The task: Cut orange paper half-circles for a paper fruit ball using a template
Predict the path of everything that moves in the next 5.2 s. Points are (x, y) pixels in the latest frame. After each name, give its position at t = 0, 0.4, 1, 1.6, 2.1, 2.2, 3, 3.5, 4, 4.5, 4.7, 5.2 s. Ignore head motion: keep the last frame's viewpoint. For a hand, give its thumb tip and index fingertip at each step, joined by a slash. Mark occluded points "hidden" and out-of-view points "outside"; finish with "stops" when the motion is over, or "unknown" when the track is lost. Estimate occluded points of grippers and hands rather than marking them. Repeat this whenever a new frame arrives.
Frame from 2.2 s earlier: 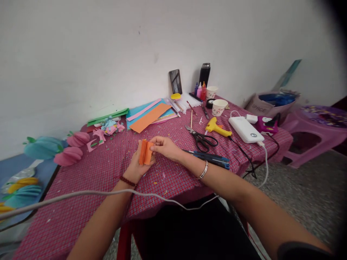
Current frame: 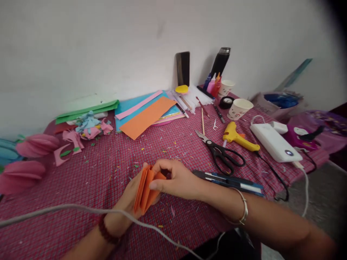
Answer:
stack of orange paper rectangles: (147, 188) (150, 189) (151, 168) (155, 168) (153, 169) (151, 167) stops
right hand: (148, 188)/(155, 182) (156, 179)/(159, 177) (159, 167)/(160, 165) (159, 165)/(156, 156) (157, 163)/(153, 158) (157, 160)/(152, 158) (159, 160)/(154, 165) (158, 166)/(151, 162) (158, 171)/(151, 165) stops

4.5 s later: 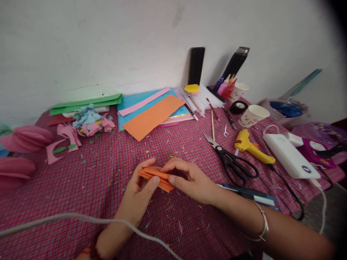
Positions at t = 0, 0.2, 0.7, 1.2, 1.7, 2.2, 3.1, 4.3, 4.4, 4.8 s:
stack of orange paper rectangles: (158, 178) (157, 178) (158, 178) (159, 176) (161, 177) (151, 173) (152, 171) (154, 179) stops
left hand: (157, 175)/(154, 162) (157, 176)/(154, 162) (157, 176)/(154, 162) (160, 177)/(154, 163) (163, 178)/(157, 162) (153, 174)/(143, 153) (152, 170)/(147, 155) (157, 172)/(153, 161) stops
right hand: (169, 179)/(161, 175) (167, 183)/(161, 175) (168, 180)/(161, 175) (172, 167)/(169, 171) (171, 169)/(163, 171) (178, 160)/(172, 166) (178, 159)/(168, 160) (165, 181)/(156, 171) (165, 182)/(156, 171) (163, 186)/(157, 171)

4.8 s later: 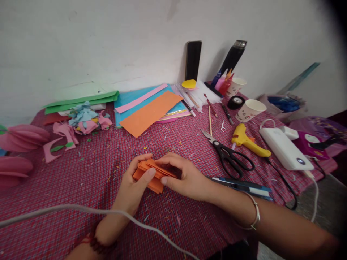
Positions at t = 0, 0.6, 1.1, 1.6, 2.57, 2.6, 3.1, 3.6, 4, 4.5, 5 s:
stack of orange paper rectangles: (152, 174) (151, 175) (153, 174) (157, 165) (157, 169) (157, 169) (152, 157) (149, 170) (149, 161) (160, 166) (162, 168)
left hand: (152, 167)/(151, 158) (151, 167)/(151, 157) (150, 168)/(150, 158) (149, 168)/(146, 152) (149, 167)/(145, 153) (149, 166)/(145, 153) (136, 156)/(131, 142) (137, 163)/(132, 161) (118, 147)/(129, 153) (147, 173)/(151, 177) (153, 180)/(161, 184)
right hand: (161, 180)/(154, 166) (162, 178)/(154, 166) (166, 165)/(156, 166) (173, 157)/(163, 158) (169, 162)/(156, 161) (169, 163)/(155, 161) (175, 154)/(171, 156) (170, 162)/(165, 158) (172, 161)/(166, 156) (170, 170)/(165, 169) (168, 169)/(166, 162)

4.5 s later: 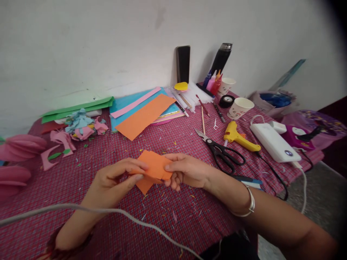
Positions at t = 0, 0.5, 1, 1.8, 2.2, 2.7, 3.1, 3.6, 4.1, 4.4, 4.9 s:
stack of orange paper rectangles: (153, 165) (156, 167) (155, 162) (157, 163) (162, 157) (139, 165) (145, 171) (147, 173) (155, 174) (161, 166) (144, 166)
left hand: (142, 173)/(145, 176) (147, 179)/(155, 182) (142, 170)/(145, 174) (142, 190)/(159, 184) (142, 181)/(149, 177) (133, 161)/(134, 158) (138, 165)/(138, 162) (140, 167)/(140, 164) (143, 175)/(145, 177) (151, 185)/(158, 190) (137, 165)/(136, 164)
right hand: (163, 169)/(159, 168) (161, 168)/(159, 161) (163, 159)/(159, 158) (163, 158)/(159, 155) (172, 143)/(166, 154) (170, 159)/(170, 163) (167, 164)/(165, 172) (166, 166)/(162, 170) (156, 177)/(162, 172) (161, 163)/(165, 162) (161, 170)/(164, 170)

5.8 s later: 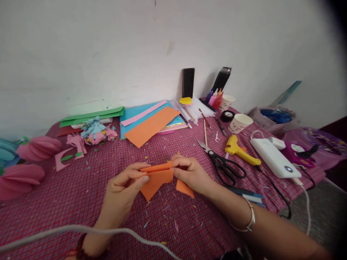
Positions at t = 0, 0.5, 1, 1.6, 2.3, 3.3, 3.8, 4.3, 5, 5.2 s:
stack of orange paper rectangles: (158, 170) (159, 187) (172, 180) (165, 180) (158, 178) (173, 219) (175, 221) (180, 216) (178, 226) (178, 214)
left hand: (147, 176)/(146, 180) (153, 180)/(149, 180) (163, 209)/(175, 204) (157, 189)/(158, 194) (158, 183)/(159, 179) (175, 228)/(173, 208) (180, 229)/(171, 202) (165, 225)/(171, 220) (177, 226)/(180, 233) (170, 218)/(170, 224)
right hand: (169, 171)/(169, 175) (173, 157)/(171, 159) (171, 172)/(166, 162) (165, 177)/(158, 174) (165, 179)/(164, 182) (184, 207)/(178, 207) (183, 205)/(176, 204) (193, 209)/(185, 199) (190, 221)/(186, 226) (193, 204)/(186, 198)

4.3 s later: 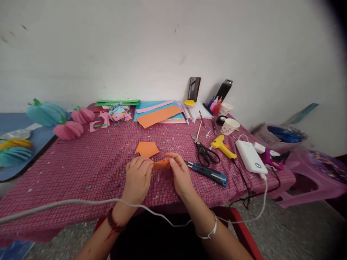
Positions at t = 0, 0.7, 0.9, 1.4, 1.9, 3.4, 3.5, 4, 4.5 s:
stack of orange paper rectangles: (161, 164) (159, 170) (161, 165) (161, 165) (175, 151) (187, 136) (186, 136) (187, 136) (190, 136)
pink half-circle paper piece: hidden hidden hidden hidden hidden (193, 102) (193, 102) (188, 97) (179, 99)
pink half-circle paper piece: hidden hidden hidden hidden hidden hidden hidden (195, 101) (198, 116)
left hand: (151, 166)/(155, 167) (158, 170)/(159, 174) (155, 168)/(155, 172) (155, 168)/(156, 170) (167, 148)/(167, 148) (188, 104)/(188, 102) (191, 106)/(192, 103) (187, 95)/(185, 97) (176, 95)/(177, 92)
right hand: (169, 160)/(166, 156) (167, 170)/(164, 171) (171, 160)/(167, 156) (174, 154)/(166, 151) (178, 151)/(177, 156) (189, 140)/(194, 140) (189, 141)/(195, 140) (189, 142)/(195, 140) (190, 137)/(192, 138)

